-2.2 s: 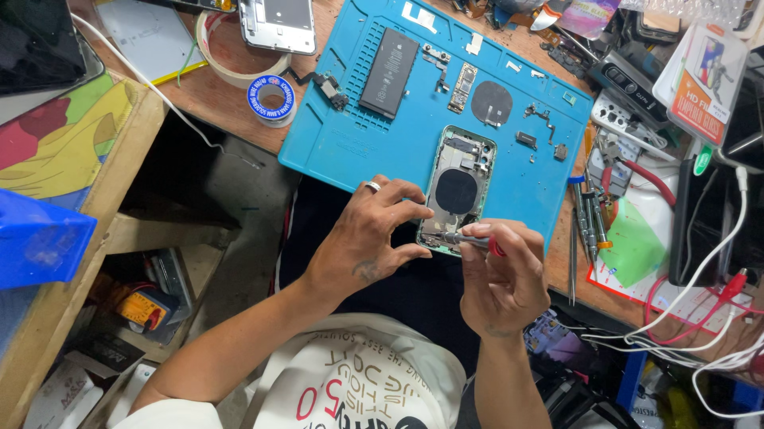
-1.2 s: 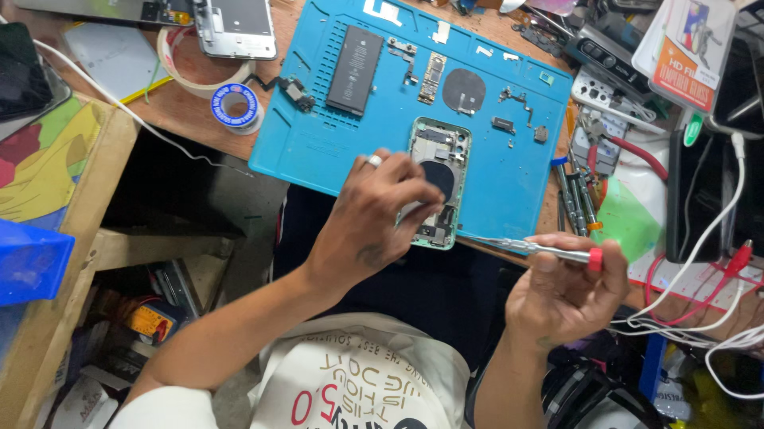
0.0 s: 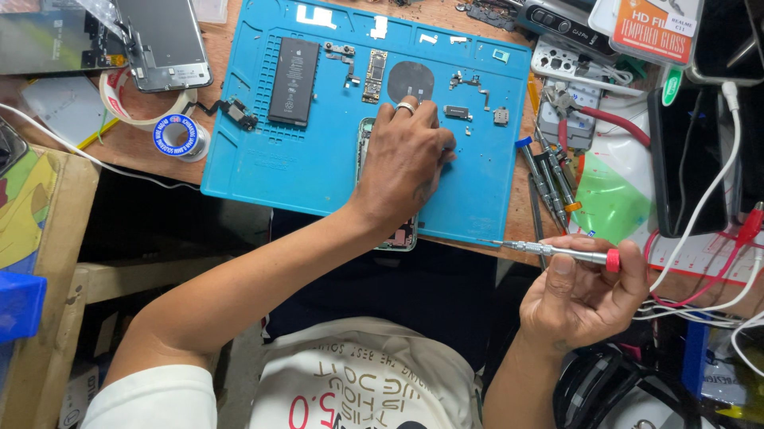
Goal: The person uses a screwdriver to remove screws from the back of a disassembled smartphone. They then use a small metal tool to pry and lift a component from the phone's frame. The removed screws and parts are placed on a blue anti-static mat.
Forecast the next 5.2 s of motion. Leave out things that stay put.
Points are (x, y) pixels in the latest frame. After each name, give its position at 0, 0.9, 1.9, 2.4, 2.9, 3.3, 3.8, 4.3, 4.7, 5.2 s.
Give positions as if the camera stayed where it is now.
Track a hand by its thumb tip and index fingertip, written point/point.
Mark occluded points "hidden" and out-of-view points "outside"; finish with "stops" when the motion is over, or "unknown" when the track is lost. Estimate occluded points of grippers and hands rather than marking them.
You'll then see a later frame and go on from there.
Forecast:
silver screwdriver with red cap: (559, 253) (555, 255) (518, 250) (554, 259) (565, 257) (561, 255) (559, 258) (551, 262) (498, 254) (411, 249)
thin silver metal bracket: hidden hidden (368, 244) (468, 210) (484, 176) (485, 172) (480, 170) (469, 161) stops
left hand: (453, 155)/(448, 154) (401, 185)/(405, 185) (373, 252)/(362, 248) (424, 213)/(432, 218) (455, 172)/(459, 172) (459, 171)/(456, 173) (459, 164)/(455, 164) (404, 153)/(407, 148) (370, 250)/(354, 225) (369, 259)/(354, 239)
right hand: (562, 255)/(620, 246) (559, 258)/(621, 250) (521, 253)/(577, 239) (558, 265)/(616, 255) (566, 259)/(623, 251) (561, 258)/(618, 248) (560, 260)/(614, 252) (556, 265)/(621, 253) (498, 257)/(548, 244) (420, 250)/(444, 235)

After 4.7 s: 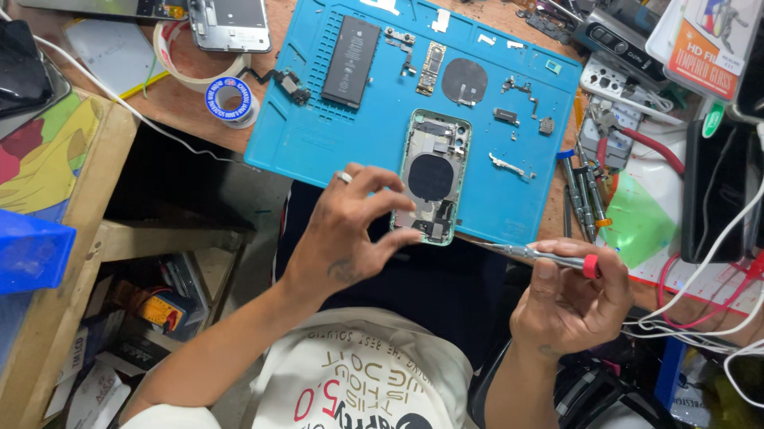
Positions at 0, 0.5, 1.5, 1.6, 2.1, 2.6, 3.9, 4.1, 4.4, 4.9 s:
silver screwdriver with red cap: (547, 256) (466, 242) (448, 226) stops
left hand: (414, 239)/(404, 212) (406, 248)/(396, 226) (414, 249)/(410, 218) (414, 248)/(409, 219) (415, 250)/(406, 219) (413, 248)/(405, 219) (397, 241)/(392, 195) (400, 242)/(393, 200) (400, 245)/(392, 227) (400, 244)/(393, 225)
right hand: (544, 260)/(603, 251) (472, 244)/(509, 231) (445, 231)/(474, 214) (443, 229)/(470, 211) (442, 229)/(467, 212) (440, 226)/(467, 209) (428, 233)/(459, 213) stops

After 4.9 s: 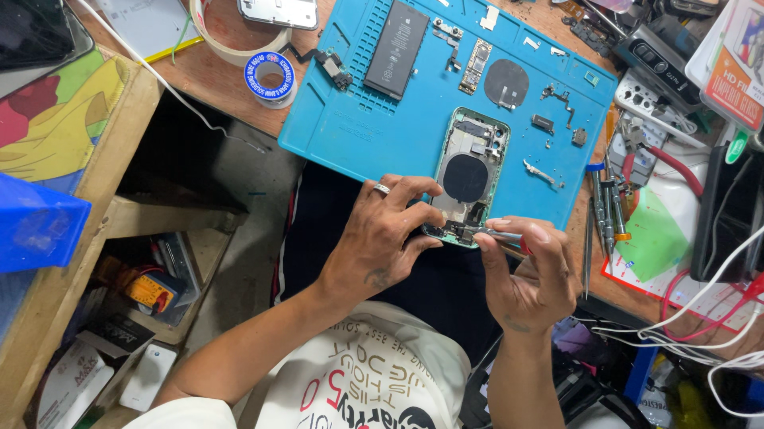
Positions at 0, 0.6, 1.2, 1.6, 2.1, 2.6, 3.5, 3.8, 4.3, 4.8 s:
silver screwdriver with red cap: (499, 236) (498, 237) (502, 239) (502, 239) (498, 247) (479, 242) (464, 242) (462, 241) (457, 243) (469, 241)
left hand: (438, 247)/(435, 227) (439, 247)/(433, 228) (434, 248)/(446, 190) (439, 249)/(445, 190) (437, 247)/(445, 191) stops
right hand: (481, 236)/(526, 223) (480, 236)/(526, 225) (481, 237)/(534, 222) (479, 238)/(540, 224) (479, 246)/(540, 235) (464, 245)/(525, 230) (447, 244)/(492, 231) (448, 243)/(482, 230) (449, 242)/(471, 228) (467, 245)/(488, 225)

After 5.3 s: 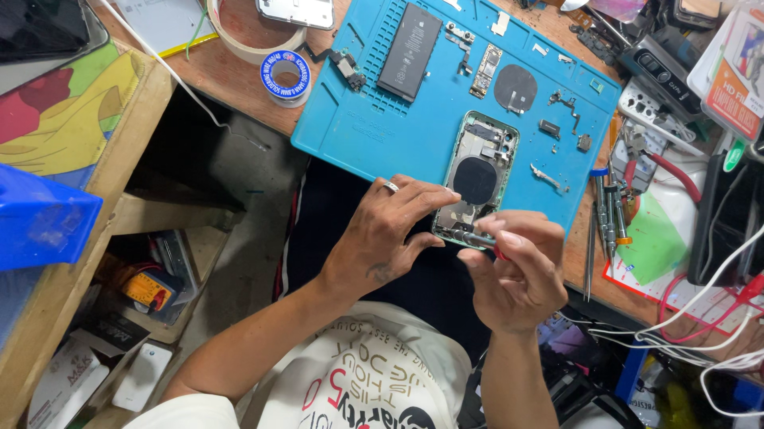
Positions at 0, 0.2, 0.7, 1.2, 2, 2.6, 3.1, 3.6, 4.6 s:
silver screwdriver with red cap: (477, 241) (484, 237) (483, 241) (483, 243) (492, 241) (493, 241) (496, 244) (493, 241) (507, 247)
left hand: (440, 243)/(453, 195) (438, 245)/(453, 195) (440, 247)/(455, 199) (441, 247)/(443, 224) (442, 250)/(446, 216) (444, 251)/(446, 216) (444, 250)/(446, 217) (444, 250)/(446, 216) (441, 236)/(445, 224)
right hand: (468, 255)/(504, 233) (486, 245)/(513, 212) (471, 256)/(510, 235) (478, 249)/(514, 228) (479, 245)/(526, 229) (479, 245)/(530, 231) (482, 246)/(533, 233) (480, 244)/(529, 228) (503, 251)/(570, 240)

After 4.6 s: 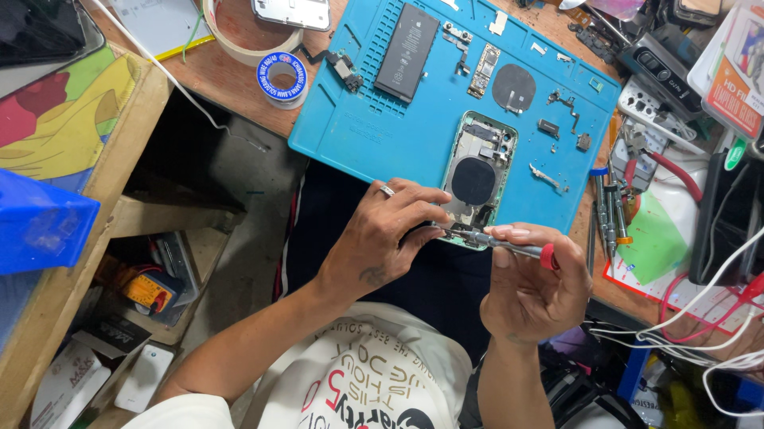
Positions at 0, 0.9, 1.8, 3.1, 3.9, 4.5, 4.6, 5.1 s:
silver screwdriver with red cap: (504, 245) (564, 255) (570, 257) (558, 252) (536, 245) (523, 245) (524, 244) (516, 245)
left hand: (439, 236)/(442, 223) (442, 117)/(446, 109) (452, 121)/(444, 120) (441, 248)/(440, 209) (443, 245)/(442, 222) stops
right hand: (500, 250)/(566, 239) (555, 257)/(640, 252) (561, 258)/(643, 253) (550, 255)/(627, 247) (529, 247)/(597, 237) (515, 250)/(579, 235) (513, 249)/(578, 234) (508, 249)/(569, 234)

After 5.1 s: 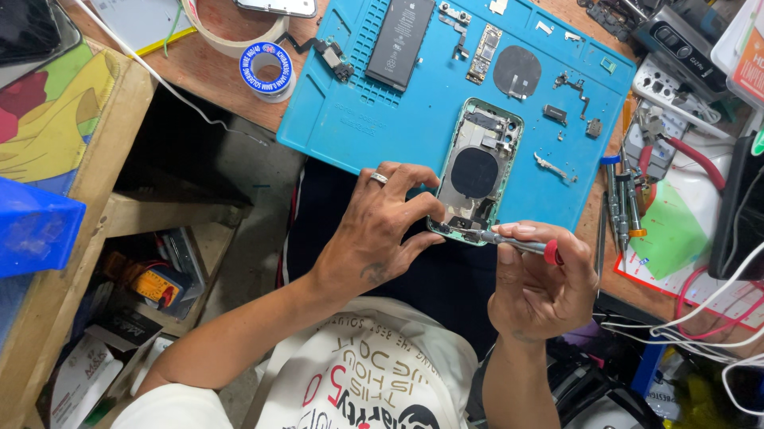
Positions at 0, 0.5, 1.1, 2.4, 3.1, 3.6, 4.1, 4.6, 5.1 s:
silver screwdriver with red cap: (513, 243) (528, 246) (534, 257) (510, 251) (594, 225) (585, 222) (595, 209) (590, 229) (590, 229)
left hand: (440, 246)/(437, 221) (436, 241)/(435, 221) (438, 232)/(438, 218) (449, 221)/(434, 213) (441, 235)/(440, 221) (441, 240)/(436, 227) (446, 232)/(441, 219) (447, 228)/(440, 216) (455, 222)/(440, 214)
right hand: (506, 247)/(569, 232) (521, 249)/(590, 238) (527, 261)/(600, 252) (506, 254)/(567, 241) (585, 237)/(627, 205) (580, 227)/(604, 204) (590, 216)/(620, 199) (640, 236)/(655, 223) (624, 226)/(642, 209)

